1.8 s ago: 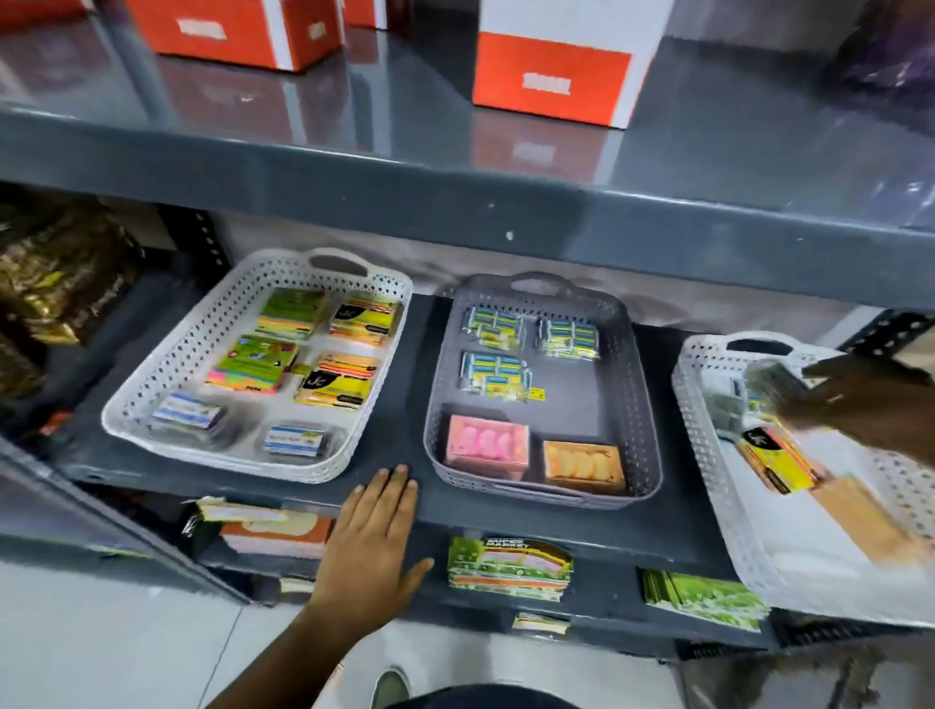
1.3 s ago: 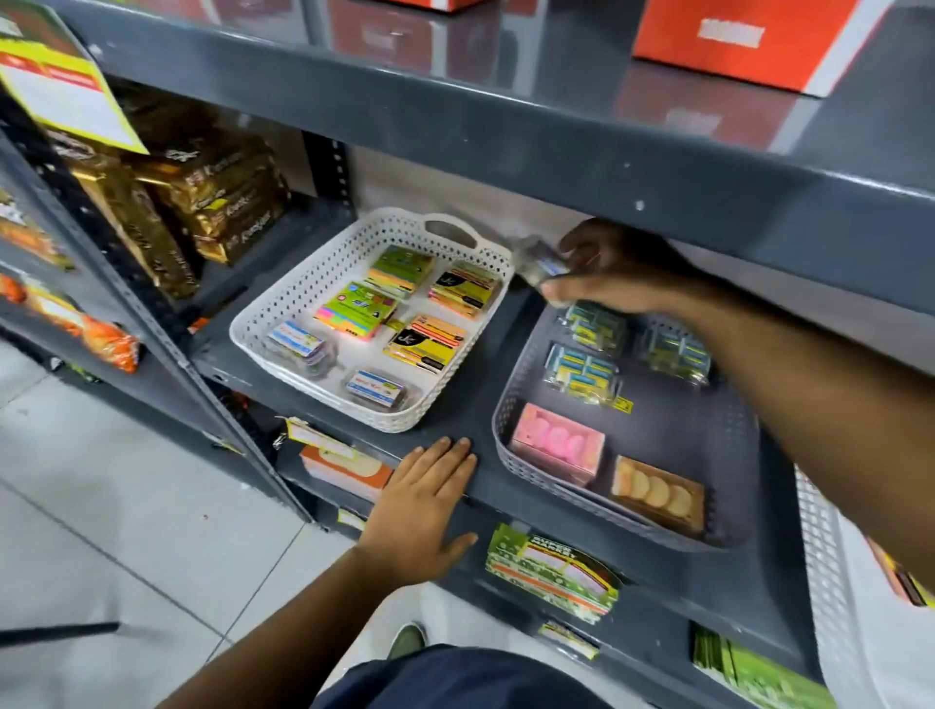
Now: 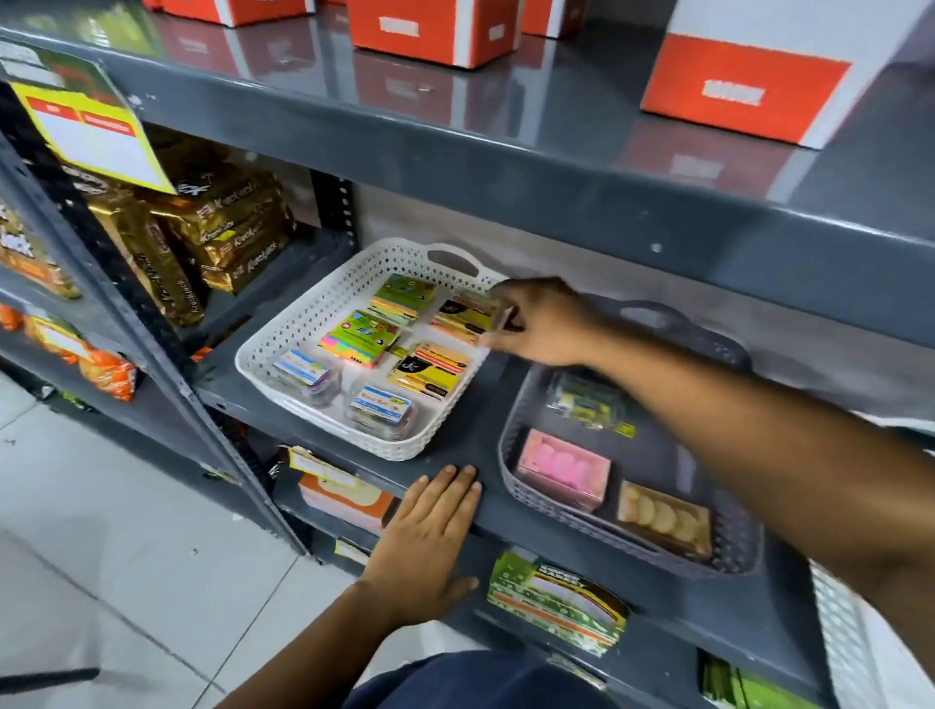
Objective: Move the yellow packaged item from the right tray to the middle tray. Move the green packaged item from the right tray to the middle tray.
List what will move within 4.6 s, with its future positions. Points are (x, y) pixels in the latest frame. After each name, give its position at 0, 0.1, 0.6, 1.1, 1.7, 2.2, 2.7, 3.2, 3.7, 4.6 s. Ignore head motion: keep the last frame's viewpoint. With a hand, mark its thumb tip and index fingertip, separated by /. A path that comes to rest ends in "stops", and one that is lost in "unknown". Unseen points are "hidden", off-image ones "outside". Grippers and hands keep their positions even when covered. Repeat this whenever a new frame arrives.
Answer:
yellow and black sticky note pack: (932, 593) (932, 593) (932, 593) (934, 576) (760, 362) (441, 332) (420, 364) (429, 369) stops
left hand: (473, 590)/(470, 488) (478, 585)/(474, 490) (504, 571)/(470, 492) (500, 573)/(472, 493) (476, 596)/(473, 495) (478, 597)/(470, 493) (477, 596)/(472, 493) (474, 595)/(471, 492) (487, 572)/(469, 493) (480, 580)/(470, 494)
right hand: (484, 340)/(490, 304) (586, 334)/(588, 306) outside (898, 592)/outside (740, 384)/(759, 358) (441, 361)/(458, 305) (431, 396)/(441, 335) (613, 341)/(618, 305) outside outside

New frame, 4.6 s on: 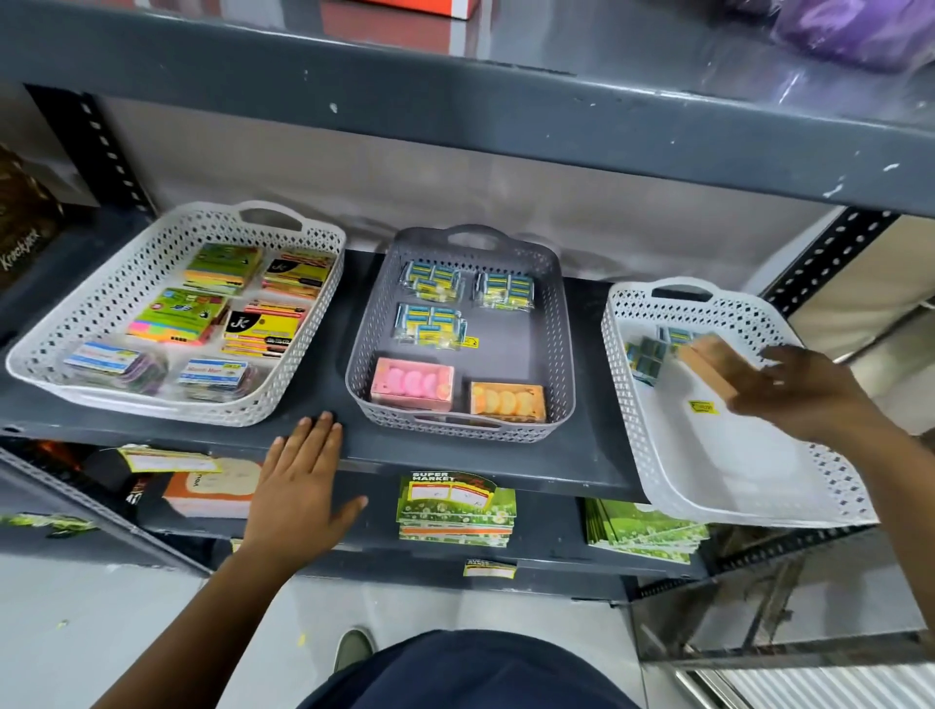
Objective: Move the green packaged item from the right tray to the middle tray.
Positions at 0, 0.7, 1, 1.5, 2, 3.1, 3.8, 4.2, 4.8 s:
orange box with yellow round pieces: (719, 367) (502, 394) stops
green and blue clear-wrapped pack: (647, 360) (647, 360) (647, 360) (647, 360) (643, 353) (529, 290) (487, 315) (507, 336) (507, 336)
left hand: (360, 506)/(335, 436) (357, 511)/(334, 434) (356, 513)/(335, 435) (362, 496)/(336, 433) (366, 488)/(334, 434) (356, 505)/(334, 435) (349, 515)/(331, 439) (356, 505)/(335, 436) (368, 487)/(336, 436)
right hand: (729, 403)/(755, 361) (535, 414)/(517, 356) (537, 419)/(516, 360) (647, 389)/(659, 348) (628, 387)/(640, 341) (511, 311)/(556, 266) (472, 322)/(525, 284) (652, 303)/(662, 280) (677, 365)/(733, 345)

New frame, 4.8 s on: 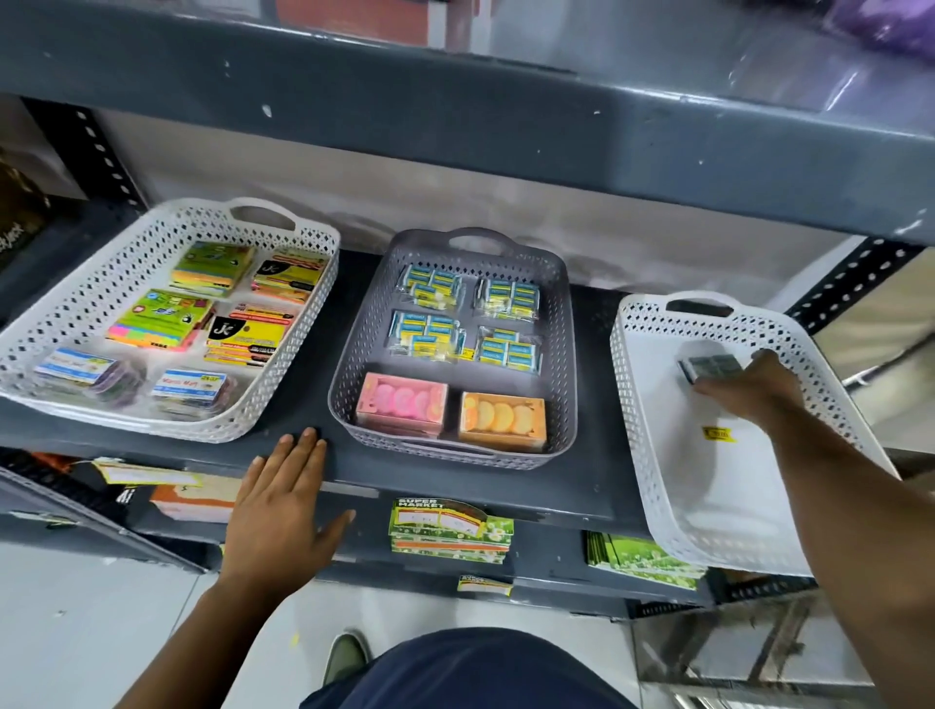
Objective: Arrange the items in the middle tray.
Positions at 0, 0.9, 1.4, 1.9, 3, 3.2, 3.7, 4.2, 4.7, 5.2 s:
green and blue clear-wrapped pack: (711, 368) (688, 390) (686, 385) (532, 290) (485, 342) stops
left hand: (350, 514)/(320, 455) (347, 516)/(320, 454) (343, 515)/(320, 453) (335, 526)/(320, 455) (326, 536)/(317, 453) (332, 527)/(320, 444) (337, 521)/(321, 440) (340, 517)/(320, 434) stops
right hand: (691, 385)/(754, 366) (701, 400)/(709, 380) (678, 391)/(729, 385) (508, 309)/(564, 278) (492, 402)/(478, 352) (523, 450)/(499, 409) (532, 429)/(523, 413) (535, 442)/(529, 408) (519, 440)/(520, 407) (424, 428)/(425, 387)

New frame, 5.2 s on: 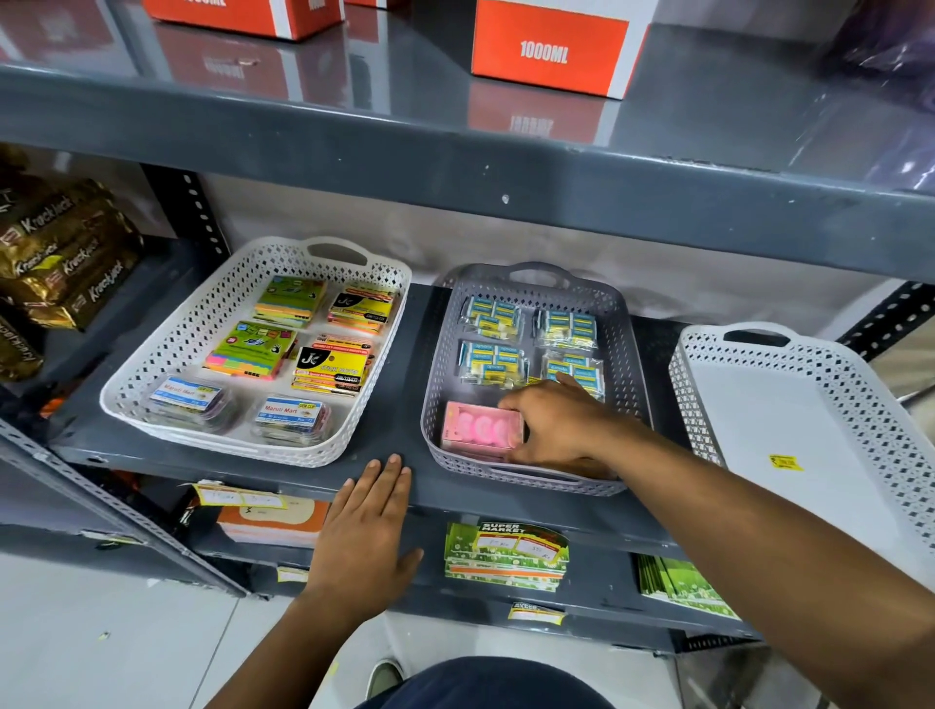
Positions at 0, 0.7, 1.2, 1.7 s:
right hand: (506, 455)/(501, 414) (574, 398)/(564, 347) (515, 412)/(494, 360) (511, 375)/(503, 326)

